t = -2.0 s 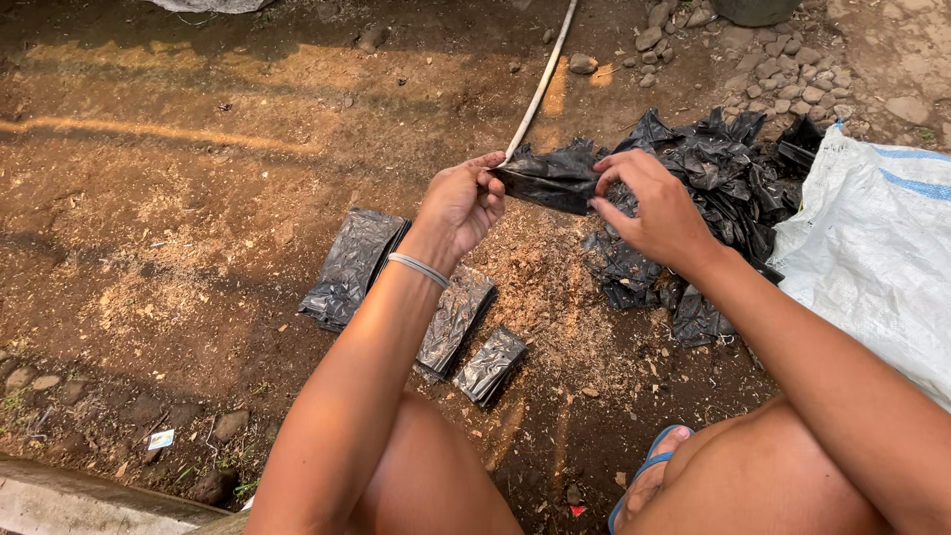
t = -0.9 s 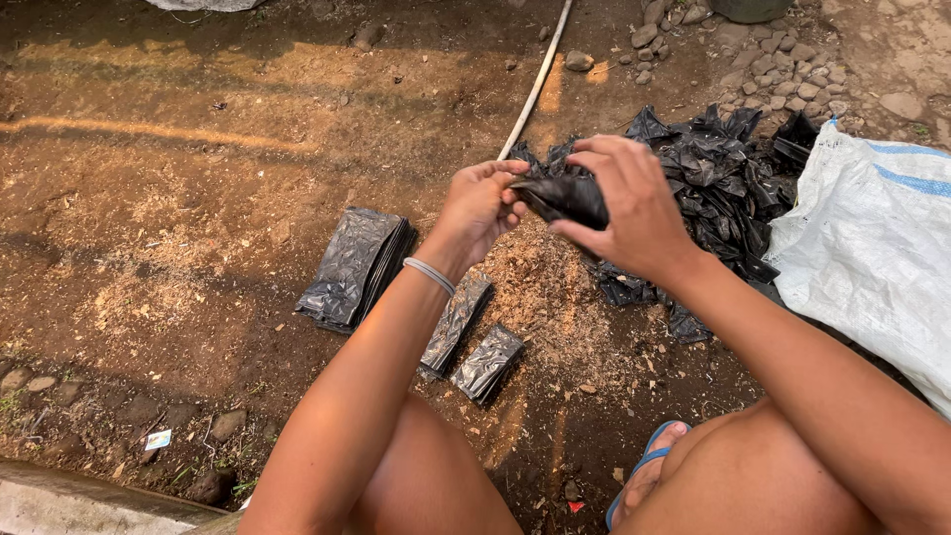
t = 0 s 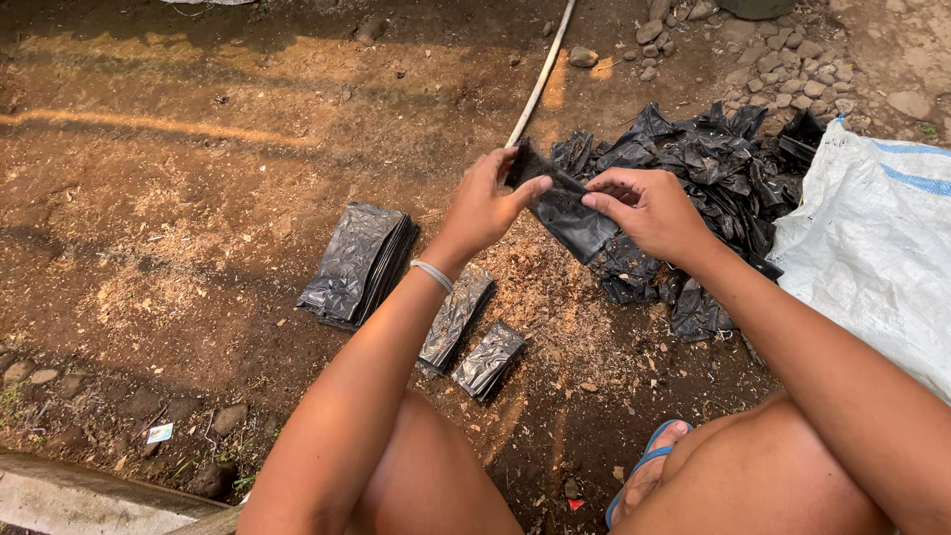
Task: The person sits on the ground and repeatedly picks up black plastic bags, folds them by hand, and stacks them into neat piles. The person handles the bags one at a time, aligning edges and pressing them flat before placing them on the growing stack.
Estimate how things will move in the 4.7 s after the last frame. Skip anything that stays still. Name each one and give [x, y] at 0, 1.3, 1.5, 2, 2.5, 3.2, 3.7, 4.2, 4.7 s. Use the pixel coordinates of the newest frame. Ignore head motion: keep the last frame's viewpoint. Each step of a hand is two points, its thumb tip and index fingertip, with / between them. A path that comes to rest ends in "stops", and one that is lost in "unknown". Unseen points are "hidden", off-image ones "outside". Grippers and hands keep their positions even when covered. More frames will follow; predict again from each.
black plastic bag: [565, 208] [571, 161] [582, 165] [589, 192] [512, 331] [499, 336] [500, 333] [494, 343] [492, 344]
left hand: [545, 185]/[520, 152] [550, 192]/[535, 176] [558, 208]/[545, 186] [541, 219]/[538, 218] [473, 344]/[471, 341] [479, 353]/[457, 344] [500, 360]/[468, 335] [509, 370]/[470, 324] [490, 364]/[471, 332]
right hand: [587, 201]/[586, 191] [630, 146]/[617, 160] [645, 146]/[631, 157] [641, 175]/[630, 181] [549, 313]/[544, 311] [531, 327]/[534, 322] [520, 325]/[529, 312] [509, 364]/[487, 324] [500, 342]/[485, 322]

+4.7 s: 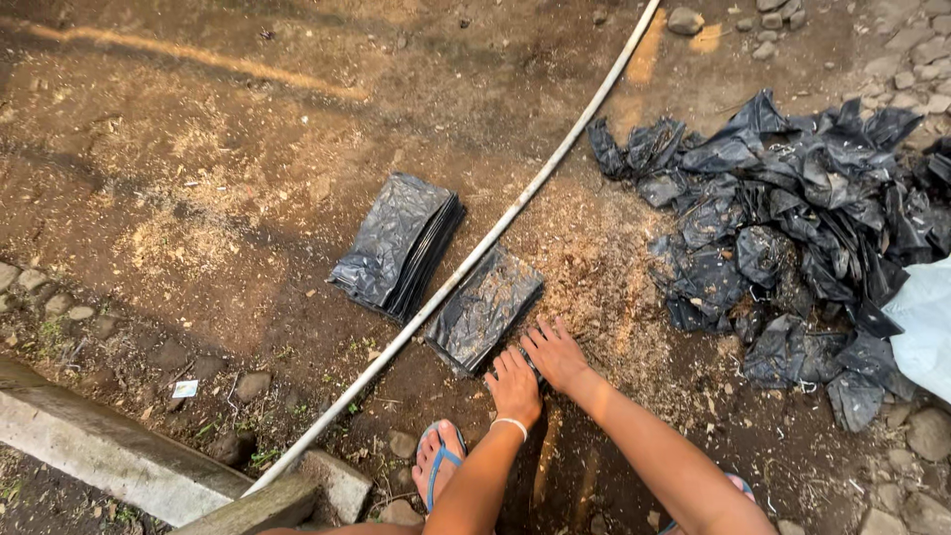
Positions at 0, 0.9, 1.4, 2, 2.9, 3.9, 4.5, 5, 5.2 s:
black plastic bag: [530, 361] [543, 390] stops
black plastic bag: hidden hidden [720, 286] [706, 292] [743, 238] [614, 198] [601, 220] [593, 228] [597, 241]
black plastic bag: hidden hidden hidden hidden [755, 251] [594, 278] [587, 278] [572, 264] [576, 267]
left hand: [526, 383]/[510, 346] [552, 368]/[512, 314] [499, 304]/[466, 239] [539, 303]/[484, 242] [645, 337]/[613, 293] [550, 232]/[559, 241] [526, 222]/[526, 241] [533, 224]/[526, 245] [547, 230]/[536, 242]
right hand: [540, 360]/[526, 336] [657, 317]/[682, 298] [690, 300]/[707, 298] [708, 298]/[713, 308] [703, 284]/[706, 289] [632, 295]/[640, 259] [598, 330]/[617, 301] [570, 323]/[581, 299] [595, 307]/[600, 300]

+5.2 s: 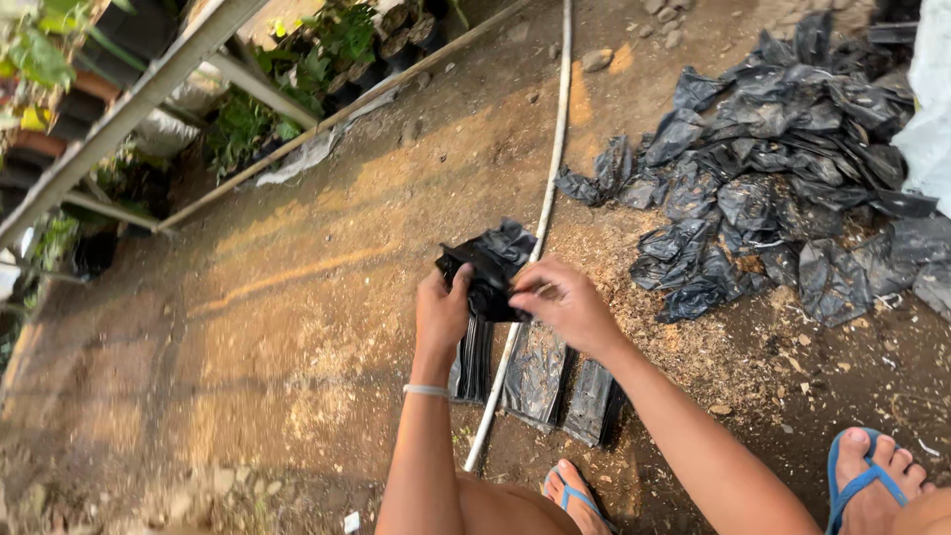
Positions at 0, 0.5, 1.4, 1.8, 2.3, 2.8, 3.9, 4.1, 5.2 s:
black plastic bag: [502, 256] [539, 257] [510, 272] [512, 271] [501, 282] [501, 281] [490, 293] [491, 294] [444, 521]
black plastic bag: [475, 279] [471, 288] [487, 346] stops
left hand: [468, 266]/[470, 277] [451, 279]/[456, 292] [466, 276]/[454, 274] [476, 280]/[467, 279] [455, 276]/[448, 271] [455, 276]/[448, 273] [446, 272]/[454, 283] [453, 275]/[456, 285] [451, 519]/[445, 528]
right hand: [513, 300]/[519, 293] [592, 237]/[591, 240] [560, 259]/[551, 258] [556, 262]/[549, 259] [546, 270]/[537, 267] [548, 267]/[541, 264] [540, 286]/[530, 273] [539, 292]/[529, 272] [621, 274]/[620, 270]

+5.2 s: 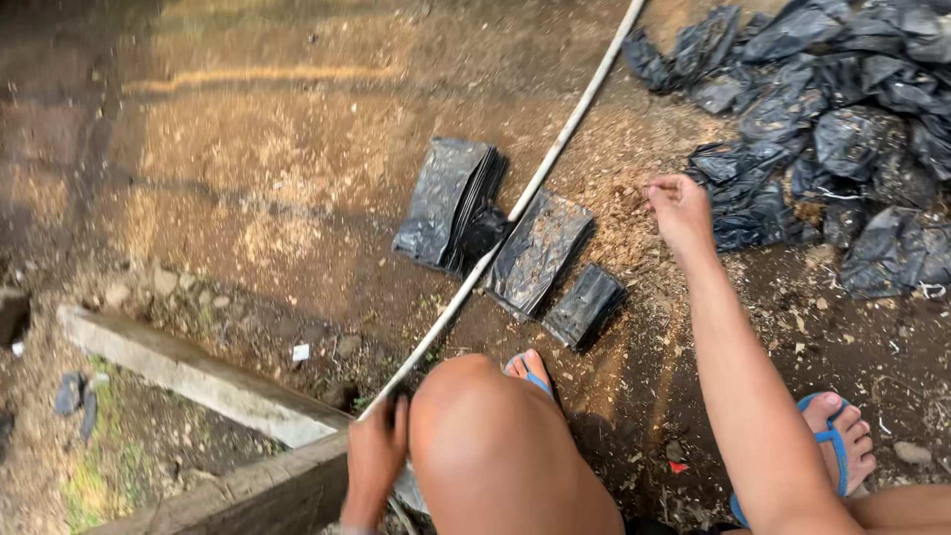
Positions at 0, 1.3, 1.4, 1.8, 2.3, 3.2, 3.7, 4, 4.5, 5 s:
black plastic bag: [483, 232] [458, 195] [445, 190] [479, 177] [486, 134] [478, 132] [563, 130] [561, 136] [532, 165] [549, 171]
left hand: [403, 403]/[394, 409] [399, 309]/[406, 302] [406, 246]/[418, 249] [430, 162]/[447, 173] [420, 162]/[436, 171] [422, 159]/[437, 149] [511, 170]/[521, 155] [510, 180]/[519, 166] [485, 194]/[473, 186] [493, 195]/[481, 193]
right hand: [651, 193]/[650, 187] [479, 188]/[475, 184] [475, 172]/[468, 165] [538, 164]/[538, 82] [546, 149]/[559, 118] [583, 143]/[585, 135] [590, 134]/[589, 134] [617, 121]/[614, 132] [590, 143]/[595, 136] [610, 130]/[606, 132]

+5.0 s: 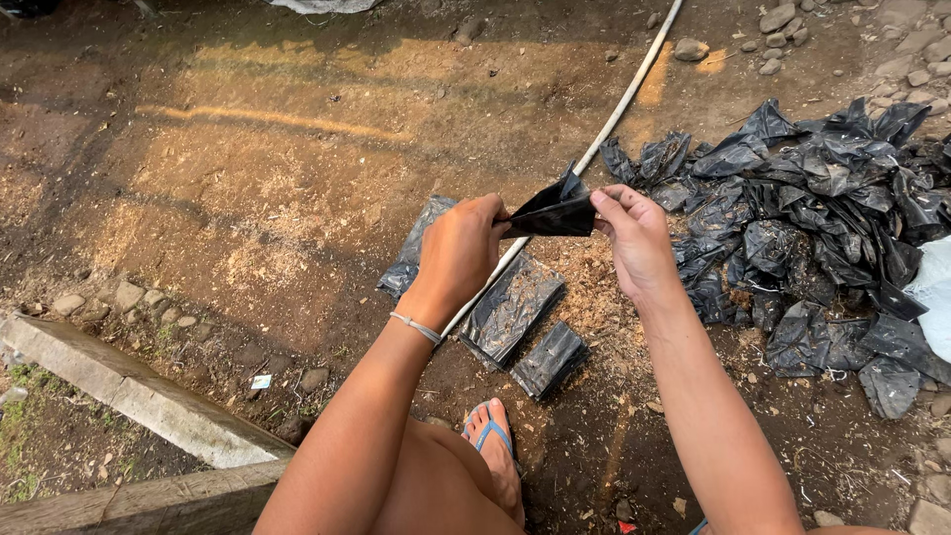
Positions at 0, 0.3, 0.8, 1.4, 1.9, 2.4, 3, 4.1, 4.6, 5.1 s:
black plastic bag: [550, 213] [549, 227] [541, 248] [513, 255] [541, 218] [555, 189] [555, 247] [560, 351] [561, 346] [562, 357]
left hand: [505, 222]/[495, 219] [501, 230]/[497, 225] [502, 240]/[503, 233] [481, 227]/[472, 220] [511, 245]/[507, 250] [548, 234]/[555, 243] [510, 281]/[517, 284] [554, 372]/[518, 346] [564, 379]/[534, 331] [565, 379]/[538, 336]
right hand: [598, 195]/[595, 196] [591, 202]/[594, 198] [569, 220]/[587, 186] [563, 236]/[563, 231] [614, 191]/[599, 193] [575, 205]/[563, 208] [584, 227]/[581, 238] [586, 340]/[596, 340] [574, 363]/[552, 313] [573, 348]/[552, 330]

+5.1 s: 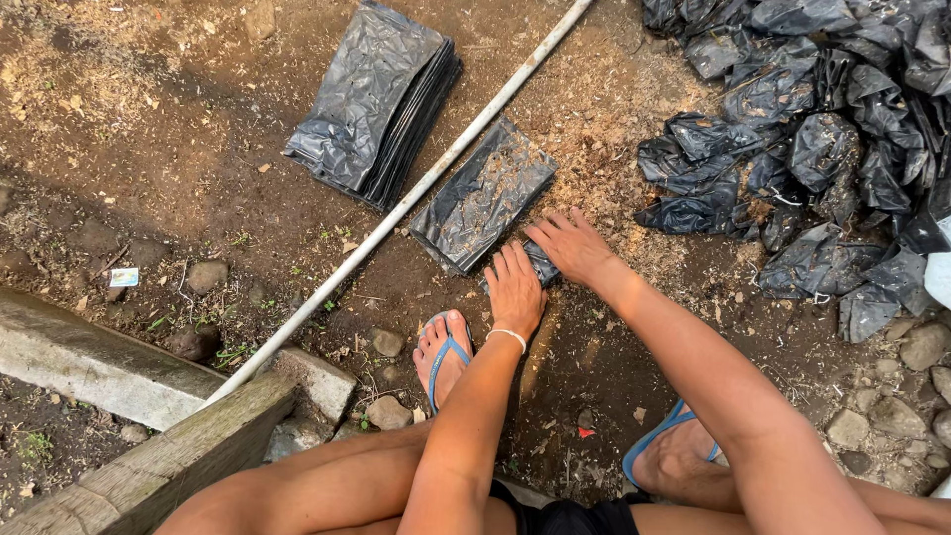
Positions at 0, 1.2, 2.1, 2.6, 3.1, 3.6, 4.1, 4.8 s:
black plastic bag: [538, 262] [529, 262] [529, 262] [524, 260] stops
small brown stone: [896, 421] [896, 421] [896, 421] [896, 421] [896, 421] [896, 421] [818, 283] [551, 250]
left hand: [542, 290]/[513, 240] [541, 316]/[524, 264] [540, 351]/[528, 267] [539, 339]/[529, 266] [543, 327]/[524, 274] [550, 328]/[530, 275] [539, 333]/[522, 278] [534, 342]/[525, 283]
right hand: [553, 251]/[528, 227] [559, 304]/[535, 255] [548, 285]/[545, 235] [543, 277]/[543, 237] [766, 306]/[782, 299] [844, 391]/[909, 415] [791, 283]/[811, 277] [542, 264]/[569, 236]

